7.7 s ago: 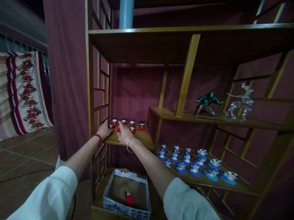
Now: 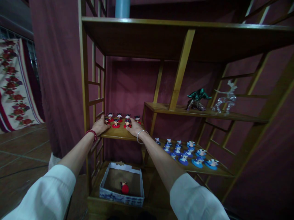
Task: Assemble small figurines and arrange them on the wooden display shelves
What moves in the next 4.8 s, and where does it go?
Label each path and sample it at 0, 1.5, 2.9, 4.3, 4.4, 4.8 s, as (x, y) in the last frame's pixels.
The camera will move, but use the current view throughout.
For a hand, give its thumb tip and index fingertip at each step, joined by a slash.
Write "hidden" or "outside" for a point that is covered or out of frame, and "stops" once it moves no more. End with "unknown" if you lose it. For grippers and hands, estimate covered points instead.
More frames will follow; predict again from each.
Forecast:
left hand: (110, 125)/(105, 115) (112, 148)/(118, 141) (121, 202)/(123, 195) (130, 192)/(132, 189) stops
right hand: (126, 128)/(129, 118) (134, 136)/(131, 129) (132, 198)/(127, 196) (135, 194)/(129, 191) (135, 194)/(130, 190) (133, 193)/(128, 190)

